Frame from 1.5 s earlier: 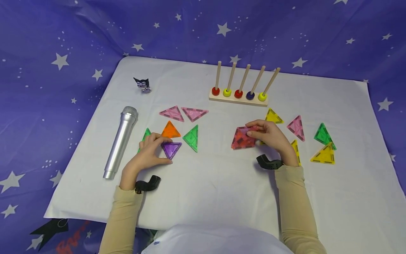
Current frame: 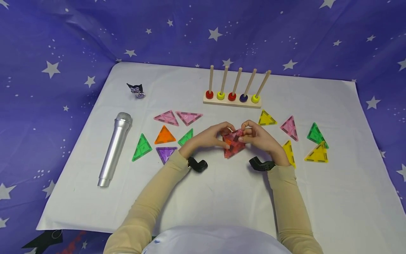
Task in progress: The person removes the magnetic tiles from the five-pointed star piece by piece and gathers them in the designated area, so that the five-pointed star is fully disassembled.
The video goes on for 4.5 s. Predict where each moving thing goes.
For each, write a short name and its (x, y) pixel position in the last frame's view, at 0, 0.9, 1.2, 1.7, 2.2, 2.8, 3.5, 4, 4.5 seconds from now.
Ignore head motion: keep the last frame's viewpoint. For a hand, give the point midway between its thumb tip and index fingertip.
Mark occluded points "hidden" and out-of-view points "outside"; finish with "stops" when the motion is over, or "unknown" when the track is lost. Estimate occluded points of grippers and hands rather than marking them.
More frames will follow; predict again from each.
pink triangular magnetic tile: (230, 142) (225, 141) (221, 137) (215, 123) stops
orange triangular magnetic tile: (230, 148) (231, 150) (231, 150) (230, 151) (229, 151) (227, 151) (225, 148) stops
pink triangular magnetic tile: (238, 140) (239, 146) (239, 146) (239, 147) (238, 148) (237, 148) (237, 144) (237, 139) (241, 127)
left hand: (232, 139) (226, 134) (220, 130) (214, 118) (213, 119) (225, 150) (225, 147) (220, 143) (215, 148)
right hand: (240, 135) (240, 136) (240, 136) (239, 137) (239, 137) (238, 137) (239, 133) (241, 130) (251, 123)

